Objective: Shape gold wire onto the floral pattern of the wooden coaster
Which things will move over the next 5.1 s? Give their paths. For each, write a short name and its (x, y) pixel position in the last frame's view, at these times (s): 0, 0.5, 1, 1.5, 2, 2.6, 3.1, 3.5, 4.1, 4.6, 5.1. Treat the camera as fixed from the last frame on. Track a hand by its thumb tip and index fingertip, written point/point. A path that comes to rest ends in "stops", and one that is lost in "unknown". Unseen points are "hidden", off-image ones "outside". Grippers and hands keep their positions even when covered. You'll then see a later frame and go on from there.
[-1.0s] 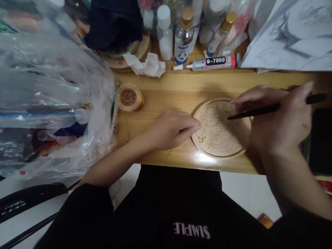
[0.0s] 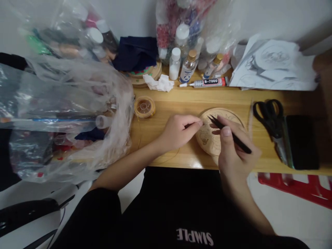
black tweezers: (230, 134) (231, 135) (230, 134) (231, 134) (229, 135) (224, 144) (229, 148) (228, 148) (246, 142) (245, 146) (237, 143)
thin gold wire: (203, 124) (204, 124) (204, 124) (203, 124) (203, 124) (201, 133) (206, 137) (204, 138) (203, 135) (204, 135) (205, 134)
left hand: (203, 122)/(205, 130) (203, 123)/(207, 128) (203, 123)/(207, 131) (202, 123)/(206, 129) (202, 123)/(205, 130) (200, 133)/(195, 143) (200, 136)/(205, 140) (194, 134)/(201, 141) (196, 131)/(202, 137) (199, 130)/(203, 135) (201, 130)/(205, 136)
right hand: (223, 130)/(220, 118) (224, 128)/(220, 119) (221, 127)/(218, 119) (223, 127)/(219, 120) (221, 128)/(216, 121) (214, 141)/(210, 135) (219, 146)/(214, 142) (216, 147)/(211, 144) (231, 141)/(228, 134) (230, 147)/(230, 136) (226, 148)/(218, 140)

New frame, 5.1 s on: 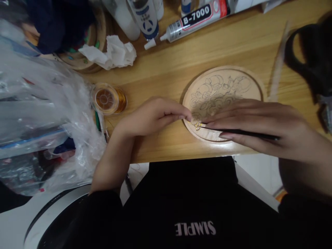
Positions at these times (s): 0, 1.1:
black tweezers: (240, 132) (234, 125)
right hand: (222, 139)/(208, 131) (221, 132)/(204, 125)

